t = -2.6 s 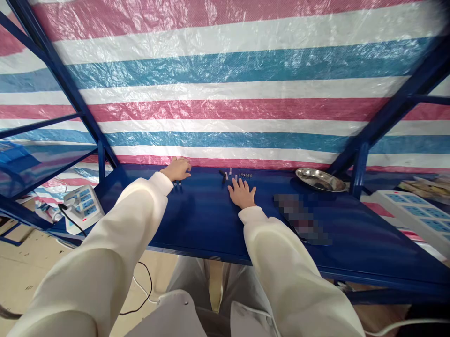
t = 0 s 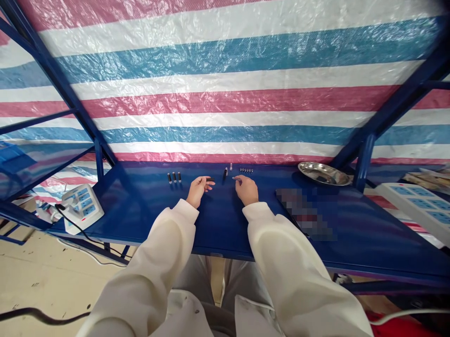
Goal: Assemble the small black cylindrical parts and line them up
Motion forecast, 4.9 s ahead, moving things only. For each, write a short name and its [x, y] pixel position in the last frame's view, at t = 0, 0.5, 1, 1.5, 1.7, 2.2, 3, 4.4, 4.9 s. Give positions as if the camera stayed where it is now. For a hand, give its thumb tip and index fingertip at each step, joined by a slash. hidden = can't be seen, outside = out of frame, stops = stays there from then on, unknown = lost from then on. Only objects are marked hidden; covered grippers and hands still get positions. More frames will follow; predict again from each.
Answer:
black cylindrical tube: [210, 179] [211, 179] [215, 184] [215, 181] [217, 182] [206, 177] [184, 176] stops
small silver-lilac insert: [234, 178] [221, 178] [223, 177] [219, 179] hidden hidden hidden hidden hidden
left hand: [207, 174]/[210, 178] [210, 175]/[207, 180] [214, 177]/[212, 181] [216, 179]/[210, 180] [217, 181]/[214, 181] [205, 173]/[206, 174] [184, 173]/[184, 172] [183, 174]/[183, 173] [210, 168]/[212, 168]
right hand: [238, 181]/[234, 178] [229, 174]/[227, 176] [229, 173]/[226, 175] [223, 179]/[219, 180] [224, 179]/[220, 179] [225, 180]/[219, 177] [224, 183]/[219, 179] [223, 184]/[219, 180] [227, 181]/[224, 179]

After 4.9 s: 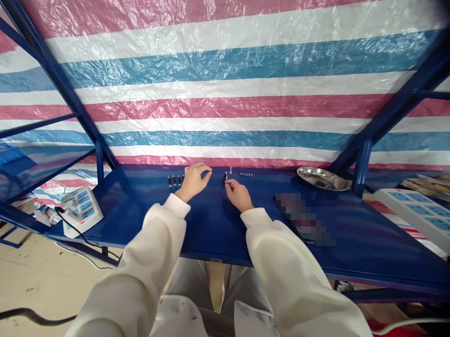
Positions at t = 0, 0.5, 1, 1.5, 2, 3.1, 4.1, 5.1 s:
black cylindrical tube: [224, 179] [220, 180] [216, 182] [211, 183] [211, 183] [213, 182] [215, 181] [218, 185]
small silver-lilac insert: [231, 170] [231, 170] hidden hidden hidden [223, 179] [222, 180] hidden
left hand: [210, 172]/[212, 172] [224, 185]/[228, 171] [223, 180]/[225, 181] [210, 186]/[210, 185] [210, 184]/[210, 184] [213, 183]/[211, 183] [212, 181]/[210, 181] [218, 187]/[216, 184]
right hand: [227, 185]/[224, 183] [240, 174]/[236, 171] [235, 172]/[230, 170] [234, 173]/[230, 173] [240, 171]/[235, 168] [228, 179]/[227, 177] [227, 180]/[224, 179] [222, 194]/[219, 179]

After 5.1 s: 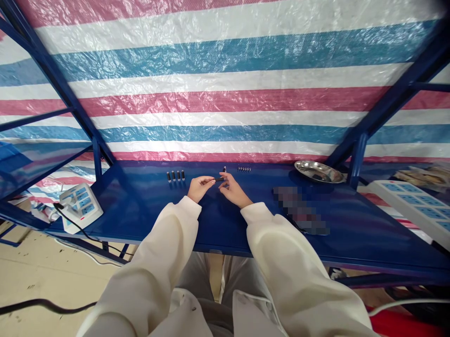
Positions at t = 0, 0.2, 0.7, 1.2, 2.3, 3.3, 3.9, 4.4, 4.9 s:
black cylindrical tube: [217, 180] [219, 180] [220, 179] [220, 179] [210, 172] [188, 175] stops
black cylindrical tube: [223, 172] [223, 172] [223, 172] [223, 172] [223, 172] [223, 172] [223, 172] [218, 175] [213, 177]
left hand: [217, 182]/[215, 179] [217, 183]/[216, 180] [218, 183]/[218, 180] [218, 184]/[219, 181] [207, 169]/[211, 170] [186, 171]/[189, 174] [185, 172]/[190, 172] [221, 175]/[226, 164] [222, 173]/[223, 173]
right hand: [220, 188]/[218, 174] [220, 189]/[218, 173] [219, 191]/[220, 169] [218, 191]/[220, 169] [221, 190]/[221, 169] [222, 191]/[213, 184] [222, 190]/[214, 185] [231, 186]/[227, 184] [232, 186]/[228, 181]

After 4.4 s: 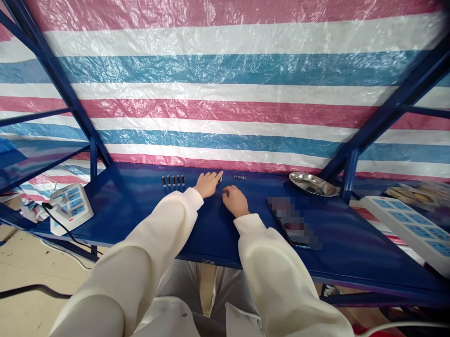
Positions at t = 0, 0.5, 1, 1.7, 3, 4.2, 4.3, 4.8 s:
black cylindrical tube: [214, 182] [209, 184] [203, 186] [205, 187] [212, 187] [193, 182] stops
left hand: [217, 182]/[223, 171] [218, 180]/[219, 180] [204, 182]/[204, 186] [206, 181]/[205, 183] [210, 184]/[210, 184] [177, 173]/[185, 178] stops
right hand: [227, 193]/[222, 191] [227, 193]/[224, 189] [216, 186]/[220, 178] [223, 182]/[221, 177] [214, 189]/[211, 180] [193, 186]/[193, 185] [192, 186]/[192, 185] [192, 188]/[191, 181]

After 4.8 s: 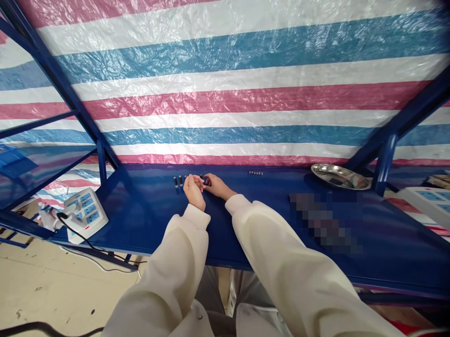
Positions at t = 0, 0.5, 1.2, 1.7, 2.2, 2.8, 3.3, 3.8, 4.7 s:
black cylindrical tube: [203, 179] [200, 177] [200, 177] [200, 177] [200, 177] [212, 179] [224, 181] [224, 182] [216, 182]
left hand: [190, 172]/[198, 179] [222, 194]/[225, 187] [220, 194]/[224, 186] [221, 194]/[224, 186] [211, 184]/[209, 172] [204, 181]/[202, 174] [224, 182]/[223, 180] [227, 183]/[223, 182] [214, 174]/[213, 182]
right hand: [203, 187]/[202, 179] [224, 194]/[220, 186] [224, 193]/[220, 185] [225, 193]/[220, 185] [224, 194]/[220, 186] [224, 194]/[220, 186] [235, 176]/[233, 187] [235, 176]/[235, 189] [223, 189]/[221, 189]

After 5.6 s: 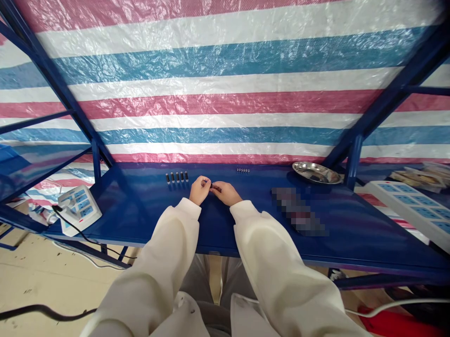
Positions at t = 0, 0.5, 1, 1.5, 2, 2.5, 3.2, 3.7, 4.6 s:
black cylindrical tube: [186, 175] [186, 175] [186, 175] [186, 175] [186, 175] [186, 175] [186, 175] [186, 175] [211, 180]
black cylindrical tube: [212, 186] [219, 176] [223, 170] stops
left hand: [211, 181]/[210, 182] [208, 182]/[211, 184] [213, 185]/[216, 187] [215, 185]/[217, 188] [214, 185]/[217, 188] [213, 185]/[216, 187] [197, 180]/[184, 168] [197, 179]/[190, 170] [218, 180]/[215, 177]
right hand: [211, 189]/[212, 193] [218, 179]/[220, 182] [224, 172]/[224, 173] [223, 171]/[224, 172] [223, 171]/[224, 172] [227, 172]/[225, 172] [219, 178]/[217, 176] [216, 184]/[212, 183] unknown

